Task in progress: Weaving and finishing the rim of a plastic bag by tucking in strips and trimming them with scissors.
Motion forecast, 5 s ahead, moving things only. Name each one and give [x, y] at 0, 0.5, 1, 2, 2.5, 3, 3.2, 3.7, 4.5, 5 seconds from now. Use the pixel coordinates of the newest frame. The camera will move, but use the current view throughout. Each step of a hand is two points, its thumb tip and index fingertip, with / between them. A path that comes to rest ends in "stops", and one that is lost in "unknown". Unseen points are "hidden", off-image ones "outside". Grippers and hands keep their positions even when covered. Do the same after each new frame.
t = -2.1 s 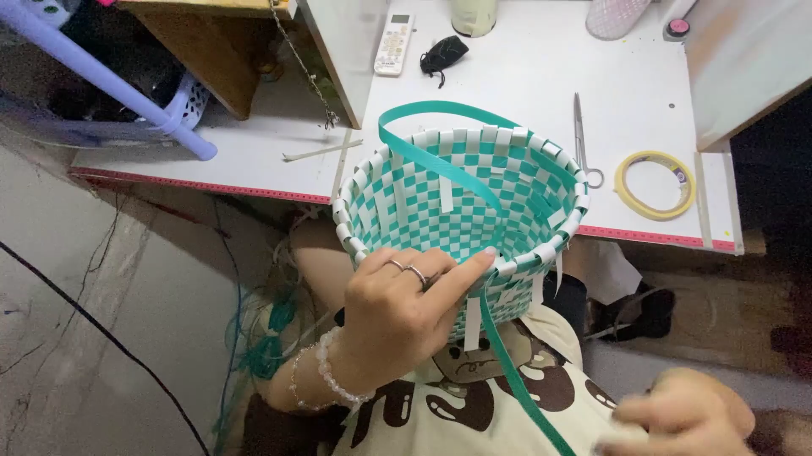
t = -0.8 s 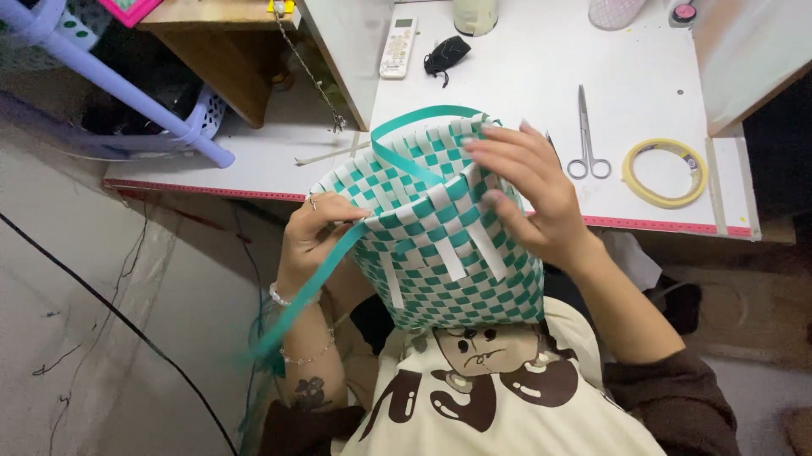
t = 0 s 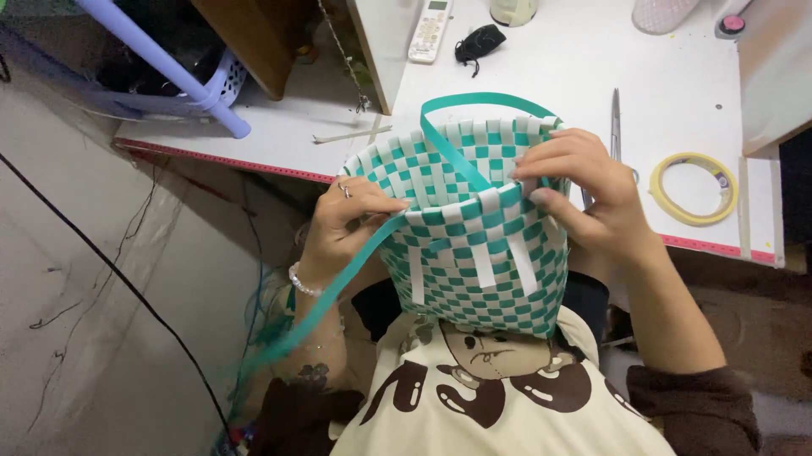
teal and white woven plastic bag: [463, 225] [463, 228] [465, 224] [476, 226] [503, 245] [510, 240] [516, 239] [527, 247] [520, 233] [518, 235]
long teal plastic strip: [322, 304] [329, 310] [313, 312] [328, 298] [507, 81] [609, 68] [591, 57] [504, 82] [630, 210] [627, 211]
left hand: [395, 211]/[409, 203] [413, 220]/[426, 217] [415, 217]/[431, 212] [435, 191]/[442, 194] [485, 161]/[492, 152] [496, 181]/[508, 161] [493, 178]/[509, 161] [500, 187]/[513, 168] [494, 215]/[494, 179] [498, 227]/[503, 194]
right hand: [528, 189]/[515, 175] [525, 214]/[506, 221] [526, 228]/[505, 235] [460, 244]/[430, 201] [508, 125]/[497, 116] [623, 89]/[611, 111] [598, 91]/[580, 98] [555, 116]/[537, 32] [662, 242]/[623, 194] [669, 236]/[635, 199]

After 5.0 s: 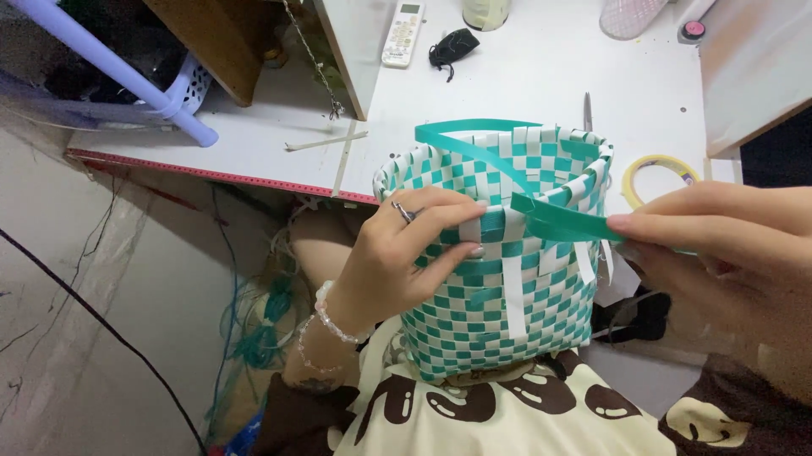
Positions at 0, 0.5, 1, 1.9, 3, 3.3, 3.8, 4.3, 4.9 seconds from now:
teal and white woven plastic bag: [497, 251] [499, 252] [497, 249] [498, 249] [488, 250] [490, 251] [478, 254] [477, 249] [470, 253]
long teal plastic strip: [603, 227] [593, 237] [567, 234] [605, 198] [656, 234] [654, 185] [596, 164] [602, 170] [586, 174]
left hand: [477, 243]/[481, 211] [479, 244]/[480, 213] [476, 245]/[480, 213] [478, 249]/[479, 219] [472, 231]/[491, 208] [475, 220]/[493, 231] [470, 246]/[461, 232] [493, 221]/[464, 217] [462, 245]/[448, 225]
right hand: [643, 252]/[610, 216] [623, 255]/[599, 227] [594, 246]/[577, 227] [623, 210]/[617, 198] [771, 205]/[750, 221] [684, 132]/[688, 105] [626, 110]/[622, 93] [631, 122]/[634, 98] [612, 126]/[609, 107]

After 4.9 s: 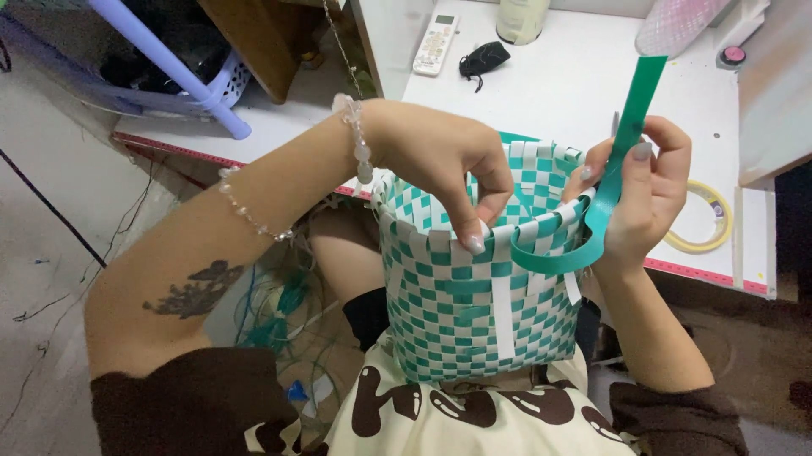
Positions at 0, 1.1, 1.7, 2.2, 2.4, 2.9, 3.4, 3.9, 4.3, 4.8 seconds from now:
teal and white woven plastic bag: [485, 258] [480, 250] [479, 249] [475, 250] [474, 250] [472, 250] [474, 256] [467, 262] [472, 264] [473, 270]
long teal plastic strip: [609, 190] [598, 185] [596, 186] [594, 189] [595, 189] [602, 181] [677, 251] [564, 255] [544, 235] hidden
left hand: [476, 249]/[465, 228] [472, 285]/[480, 262] [477, 228]/[476, 229] [449, 216]/[443, 244] [468, 238]/[467, 233] [439, 227]/[452, 182] [471, 200]/[493, 193] [472, 205]/[507, 214] [489, 230]/[505, 185] [502, 263]/[509, 227]
right hand: [639, 143]/[638, 125] [629, 135]/[627, 115] [631, 137]/[628, 118] [626, 142]/[627, 123] [626, 142]/[626, 123] [636, 132]/[629, 107] [688, 210]/[696, 223] [561, 215]/[525, 214] [526, 263]/[511, 256] [540, 246]/[542, 236]

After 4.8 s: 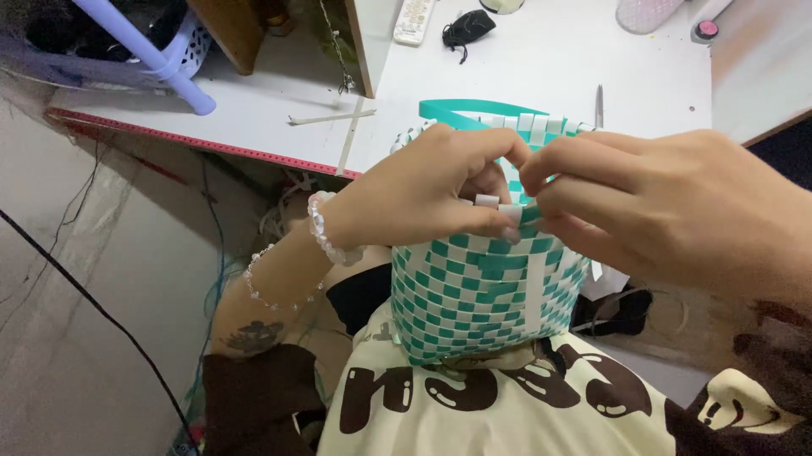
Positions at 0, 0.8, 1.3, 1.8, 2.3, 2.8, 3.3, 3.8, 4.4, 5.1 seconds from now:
teal and white woven plastic bag: [488, 241] [494, 240] [493, 249] [496, 245] [498, 245] [505, 234] [506, 232] [513, 234] [525, 237] [518, 237]
long teal plastic strip: hidden hidden [631, 282] [653, 275] [632, 286] [664, 269] [666, 263] [660, 266] [666, 260] [737, 252]
left hand: [521, 232]/[529, 193] [523, 249]/[532, 204] [533, 251]/[528, 212] [525, 244]/[543, 193] [528, 252]/[544, 205] [522, 260]/[490, 256] [540, 239]/[517, 194] [526, 253]/[508, 230] [552, 240]/[552, 234] [536, 258]/[529, 254]
right hand: [557, 213]/[560, 203] [557, 250]/[515, 238] [534, 230]/[532, 216] [552, 229]/[521, 221] [536, 219]/[578, 241] [544, 219]/[561, 224] [554, 220]/[533, 208] [545, 199]/[559, 210] [544, 214]/[553, 214] [559, 242]/[585, 247]

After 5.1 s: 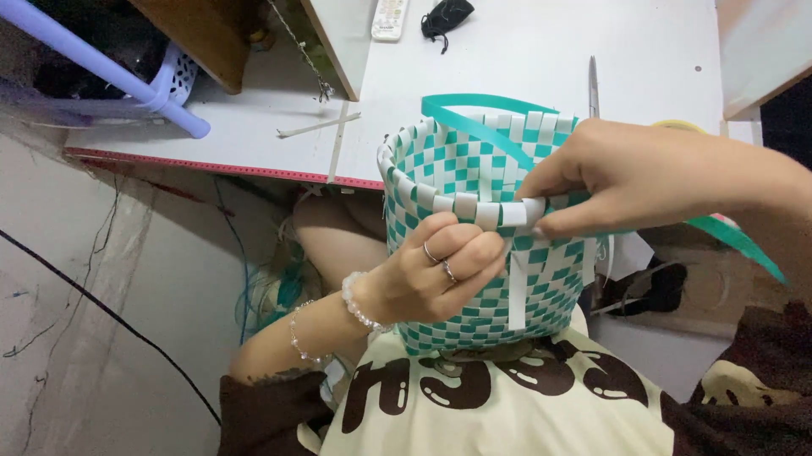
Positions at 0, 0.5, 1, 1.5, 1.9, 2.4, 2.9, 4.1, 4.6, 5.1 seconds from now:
long teal plastic strip: [717, 231] [631, 219] [558, 208] [616, 190] [676, 171] [686, 228] [679, 291] [711, 126] [707, 173] [721, 190]
left hand: [504, 254]/[498, 251] [498, 296]/[491, 294] [504, 278]/[506, 249] [496, 274]/[476, 252] [494, 296]/[482, 275] [496, 292]/[486, 270] [526, 306]/[500, 282] [519, 350]/[501, 325] [512, 317]/[510, 260] [513, 236]/[512, 215]
right hand: [535, 233]/[563, 237] [516, 238]/[540, 243] [521, 226]/[498, 190] [504, 215]/[468, 203] [496, 252]/[488, 237] [517, 229]/[496, 222] [538, 216]/[520, 223] [552, 178]/[544, 194] [582, 198]/[569, 202] [582, 222]/[564, 221]

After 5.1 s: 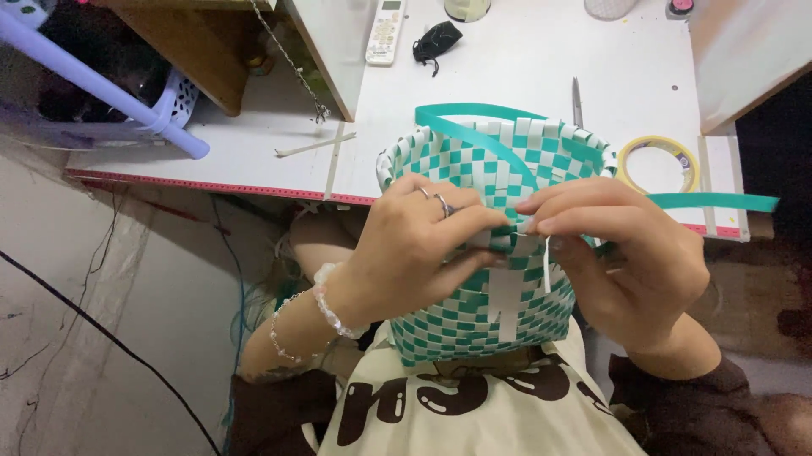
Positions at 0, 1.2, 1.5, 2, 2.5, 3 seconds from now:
teal and white woven plastic bag: [488, 241] [478, 242] [472, 241] [485, 235] [495, 231] [483, 235]
long teal plastic strip: [685, 199] [691, 187] [683, 188] [680, 180] [706, 229] [666, 327]
left hand: [502, 246]/[500, 225] [492, 250]/[483, 238] [492, 232]/[491, 213] [490, 218]/[484, 214] [473, 175]/[470, 180] [477, 170]/[467, 185]
right hand: [561, 230]/[545, 230] [558, 201]/[547, 205] [543, 205]/[531, 208] [545, 212]/[526, 210] [778, 313]/[809, 321] [554, 208]/[565, 165]

